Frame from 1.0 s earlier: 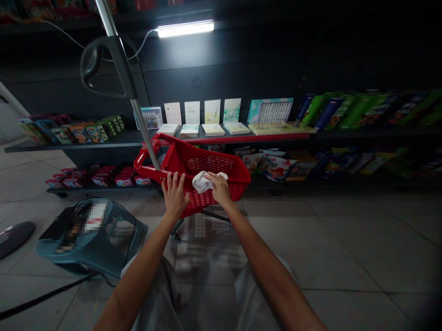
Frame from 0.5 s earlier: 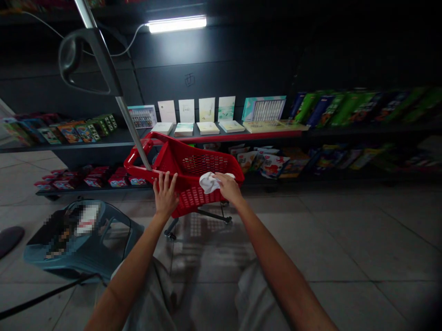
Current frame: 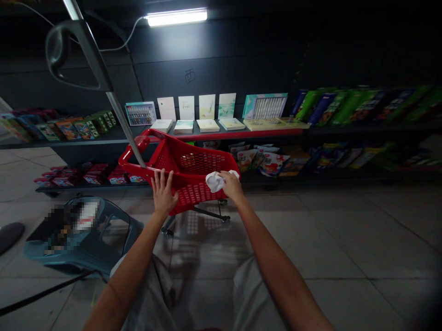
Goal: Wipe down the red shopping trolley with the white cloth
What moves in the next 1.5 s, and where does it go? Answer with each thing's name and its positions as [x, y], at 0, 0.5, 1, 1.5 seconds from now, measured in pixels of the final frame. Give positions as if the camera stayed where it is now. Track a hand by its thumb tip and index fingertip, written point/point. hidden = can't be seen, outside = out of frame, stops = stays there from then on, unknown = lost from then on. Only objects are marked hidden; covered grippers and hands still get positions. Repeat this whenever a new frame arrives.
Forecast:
white cloth: [218, 181] [205, 181] [216, 181] [204, 181]
left hand: [176, 191]/[171, 171] [172, 192]/[171, 172] [167, 190]/[143, 179] [170, 188]/[145, 182]
right hand: [223, 181]/[216, 176] [213, 181]/[205, 177] [226, 181]/[218, 177] [215, 181]/[208, 176]

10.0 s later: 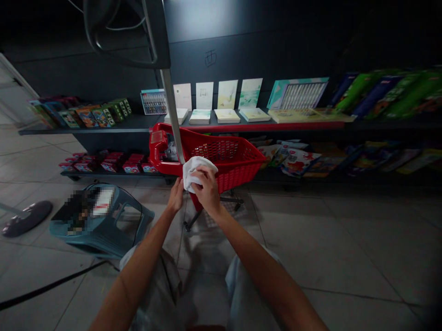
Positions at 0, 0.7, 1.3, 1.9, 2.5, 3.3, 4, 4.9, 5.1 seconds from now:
white cloth: [197, 172] [198, 187] [188, 179] [177, 159] [173, 144] [174, 149] [181, 150] [176, 152] [179, 160]
right hand: [194, 181]/[189, 176] [196, 195]/[190, 189] [195, 176]/[191, 172] [183, 149]/[181, 147] [173, 135]/[177, 130] [171, 140]/[175, 134] [182, 146]/[182, 139] [176, 155]/[179, 153] [183, 160]/[180, 155]

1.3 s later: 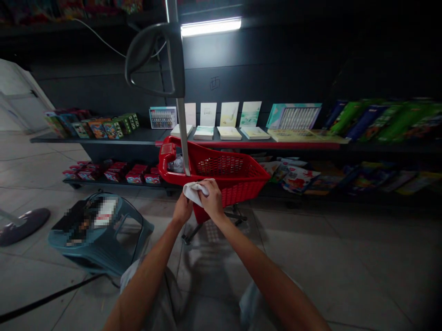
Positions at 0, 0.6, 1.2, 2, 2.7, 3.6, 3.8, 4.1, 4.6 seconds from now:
white cloth: [194, 192] [186, 172] [183, 159] [182, 163] [189, 164] [184, 166] [186, 173] [215, 184] [226, 186]
left hand: [193, 197]/[192, 186] [193, 192]/[192, 188] [178, 177]/[175, 172] [175, 176]/[168, 172] [181, 178]/[180, 172] [176, 180]/[178, 172] [176, 180]/[178, 172] [175, 177]/[174, 172] [171, 177]/[168, 169]
right hand: [201, 189]/[197, 185] [191, 164]/[190, 162] [184, 151]/[187, 146] [181, 154]/[184, 149] [190, 160]/[190, 153] [185, 169]/[186, 166] [190, 173]/[188, 168] [222, 186]/[215, 178] [233, 189]/[227, 180]

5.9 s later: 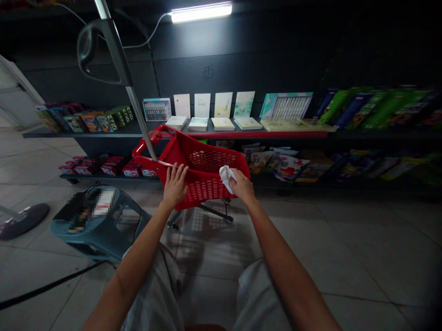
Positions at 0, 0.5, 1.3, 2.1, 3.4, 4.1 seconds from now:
white cloth: [227, 177] [211, 178] [213, 181] [219, 182] [242, 185] [206, 185]
left hand: [187, 185]/[187, 168] [181, 186]/[181, 170] [187, 188]/[186, 172] [190, 188]/[191, 172] [167, 179]/[163, 174] [176, 176]/[169, 172]
right hand: [232, 178]/[228, 170] [220, 180]/[215, 174] [222, 183]/[213, 176] [230, 183]/[219, 175] [243, 185]/[248, 187] [204, 189]/[206, 185]

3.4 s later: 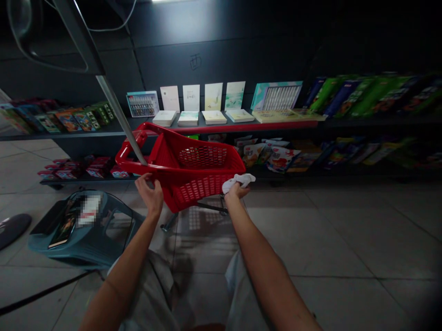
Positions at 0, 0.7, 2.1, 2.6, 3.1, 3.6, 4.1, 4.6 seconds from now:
red shopping trolley: [185, 166] [189, 164] [192, 164] [192, 164] [192, 164] [193, 165] [195, 166] hidden
white cloth: [238, 181] [200, 184] [213, 182] [212, 184] [211, 186] [202, 178] [188, 176] [181, 181]
left hand: [158, 181]/[153, 176] [168, 176]/[160, 173] [175, 175]/[166, 174] [175, 176]/[166, 174] [174, 178]/[165, 174] [172, 180]/[165, 176] [172, 182]/[166, 177] unknown
right hand: [239, 181]/[244, 182] [199, 187]/[201, 183] [211, 178]/[211, 178] unknown

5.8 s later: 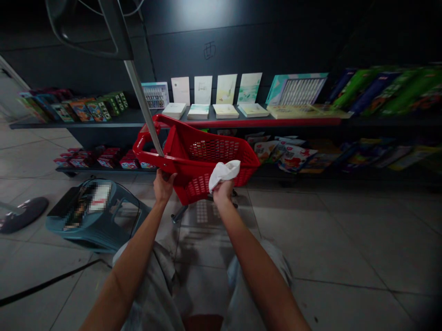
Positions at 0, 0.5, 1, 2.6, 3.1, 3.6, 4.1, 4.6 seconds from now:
red shopping trolley: [198, 160] [198, 161] [197, 162] [191, 168] [197, 170] [203, 172] [209, 174] [218, 175]
white cloth: hidden [227, 160] [216, 169] [218, 192] [197, 218] [213, 215] [180, 223] [206, 226]

